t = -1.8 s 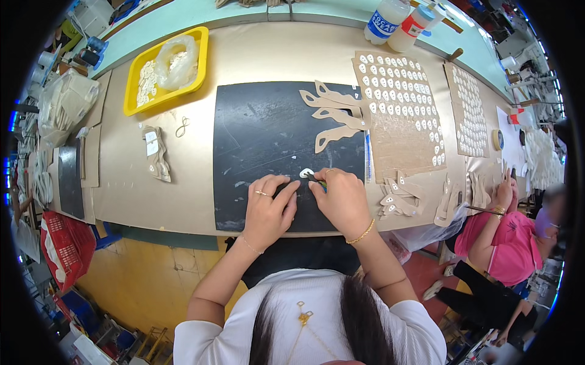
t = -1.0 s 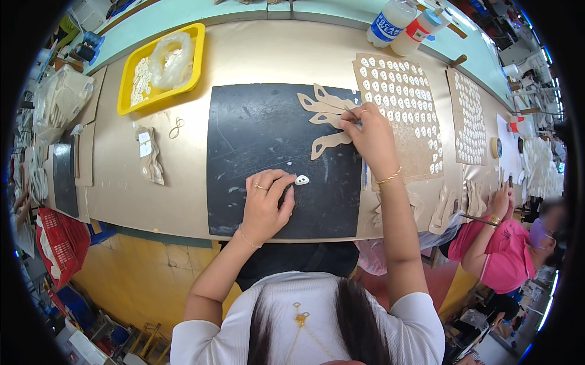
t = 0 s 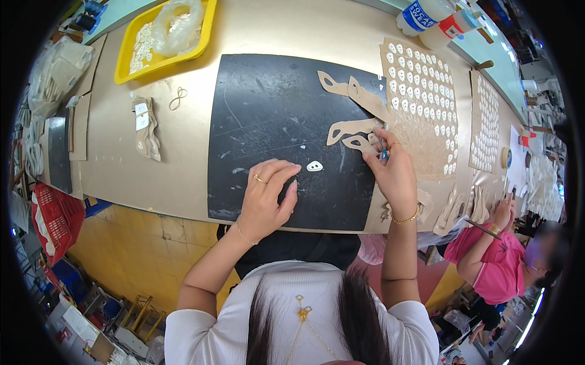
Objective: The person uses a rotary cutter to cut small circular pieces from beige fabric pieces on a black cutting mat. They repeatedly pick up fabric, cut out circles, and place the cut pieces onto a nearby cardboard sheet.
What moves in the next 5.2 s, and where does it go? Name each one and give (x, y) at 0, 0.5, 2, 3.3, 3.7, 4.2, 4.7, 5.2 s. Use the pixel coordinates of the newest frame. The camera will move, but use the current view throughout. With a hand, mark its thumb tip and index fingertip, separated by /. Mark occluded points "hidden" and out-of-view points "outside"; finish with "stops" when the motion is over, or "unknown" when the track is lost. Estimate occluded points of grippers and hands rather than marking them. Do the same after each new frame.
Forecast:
small teal-handled snips: (383, 153) (371, 161) (340, 164) (337, 154) (333, 154) stops
beige U-shaped fabric strip: (364, 144) (357, 142) (326, 172) stops
left hand: (292, 185)/(296, 168) (294, 186)/(301, 171) (296, 193)/(310, 171) (296, 194)/(311, 170) (298, 188)/(314, 163) (301, 179)/(307, 158) (300, 184)/(309, 163) (299, 184)/(309, 163)
right hand: (364, 155)/(375, 137) (357, 161)/(361, 146) (325, 163)/(332, 162) (328, 161)/(335, 160) (325, 161)/(332, 158) (323, 158)/(334, 159) stops

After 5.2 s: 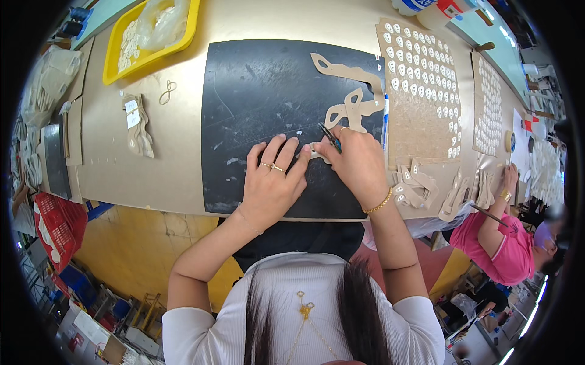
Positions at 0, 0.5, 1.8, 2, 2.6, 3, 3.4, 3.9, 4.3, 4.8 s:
small teal-handled snips: (330, 138) (328, 135) (380, 138) (405, 150) (465, 187) (465, 214) (459, 173) (440, 115) (436, 110) (435, 115)
beige U-shaped fabric strip: (322, 156) (321, 155) (345, 156) (349, 135) (436, 181) (456, 194) hidden hidden hidden hidden
left hand: (297, 172)/(306, 151) (295, 174)/(302, 155) (320, 165)/(323, 138) (333, 161)/(335, 139) (312, 150)/(319, 134) (315, 150)/(323, 137) (316, 152)/(324, 138) (363, 187)/(378, 175) (369, 191)/(384, 179) (370, 191)/(385, 180)
right hand: (318, 147)/(329, 143) (314, 144)/(329, 140) (352, 136)/(368, 128) (348, 133)/(356, 126) (452, 181)/(452, 174) (458, 202)/(460, 202) (454, 172)/(452, 175) (448, 122)/(445, 119) (443, 115)/(440, 116) (437, 124)/(437, 117)

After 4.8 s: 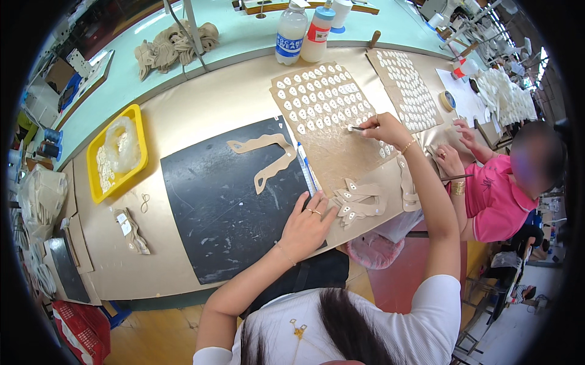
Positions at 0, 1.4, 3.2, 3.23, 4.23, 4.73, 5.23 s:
small teal-handled snips: (357, 129) (278, 164) (276, 205) (276, 204) (274, 200) (269, 198) (270, 197)
beige U-shaped fabric strip: (287, 157) (272, 169) (278, 184) (278, 184) (276, 179) stops
small white two-hole tab: (349, 129) (253, 214) (258, 218) (257, 218) (258, 214) stops
left hand: (326, 222)/(334, 207) (247, 230)/(242, 218) (254, 243)/(253, 222) (254, 242)/(253, 222) (254, 234)/(251, 221) stops
right hand: (362, 135)/(361, 129) (270, 174)/(270, 163) (264, 215)/(270, 207) (264, 214)/(270, 207) (264, 210)/(272, 204) stops

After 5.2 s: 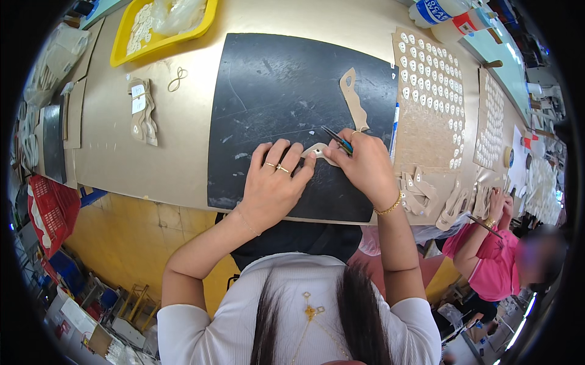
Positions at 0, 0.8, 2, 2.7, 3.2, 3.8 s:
small teal-handled snips: (339, 141) (342, 142) (336, 138) (371, 140) (362, 157) (339, 155)
beige U-shaped fabric strip: (361, 124) (361, 120) (360, 118) (352, 149) (355, 142) (359, 134)
right hand: (326, 149)/(336, 146) (326, 147)/(336, 142) (318, 145)/(332, 140) (351, 132)/(358, 127) (344, 149)/(357, 134) (332, 156)/(338, 151)

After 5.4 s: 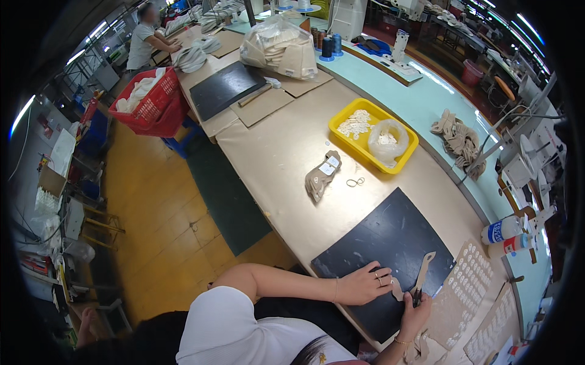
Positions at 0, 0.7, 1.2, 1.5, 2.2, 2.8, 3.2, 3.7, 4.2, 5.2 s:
small teal-handled snips: (417, 297) (412, 295) (408, 329) outside outside outside outside outside hidden hidden
beige U-shaped fabric strip: (411, 293) (396, 291) (392, 313) (445, 353) (426, 364) hidden hidden hidden hidden hidden
small stack of beige fabric strips: (437, 354) (437, 354) (437, 354) (437, 354) (437, 354) outside outside outside outside outside
left hand: (376, 293)/(391, 284) (366, 286)/(387, 278) (359, 292)/(380, 293) (361, 286)/(382, 289) (360, 284)/(381, 286) (360, 284)/(377, 286) (360, 284)/(374, 287) (358, 282)/(372, 286) stops
right hand: (406, 296)/(416, 296) (407, 290)/(412, 290) (404, 324)/(402, 320) (451, 362)/(450, 361) outside outside outside outside outside outside

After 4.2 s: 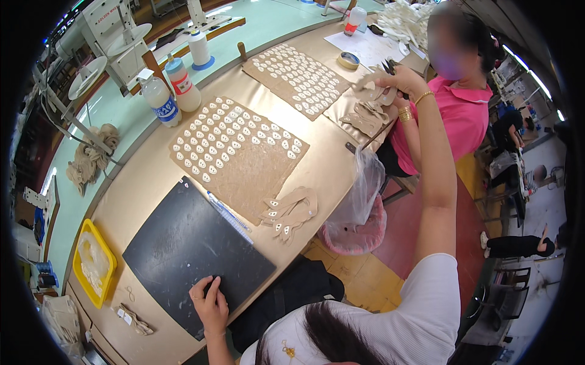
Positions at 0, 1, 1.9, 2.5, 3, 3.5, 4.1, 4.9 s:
small teal-handled snips: (389, 68) (388, 81) (318, 194) (321, 197) (375, 82) (391, 63) (390, 72) (384, 82)
small stack of beige fabric strips: (375, 87) (367, 113) hidden hidden hidden hidden hidden hidden
bunch of beige strips with white tabs: (290, 212) (290, 212) (287, 219) (285, 222) (353, 114) (367, 88) (368, 90) (354, 82)
left hand: (215, 291)/(216, 279) (216, 292)/(217, 279) (219, 291)/(219, 281) (218, 291)/(219, 280) (218, 290)/(219, 280) (219, 290)/(219, 280) (217, 290)/(219, 280) (326, 89)/(306, 79)
right hand: (374, 83)/(382, 83) (372, 90)/(376, 90) (305, 211)/(320, 192) (305, 210)/(310, 205) (362, 102)/(367, 104) (375, 61)/(378, 61) (385, 55)/(387, 62) (397, 61)/(374, 64)

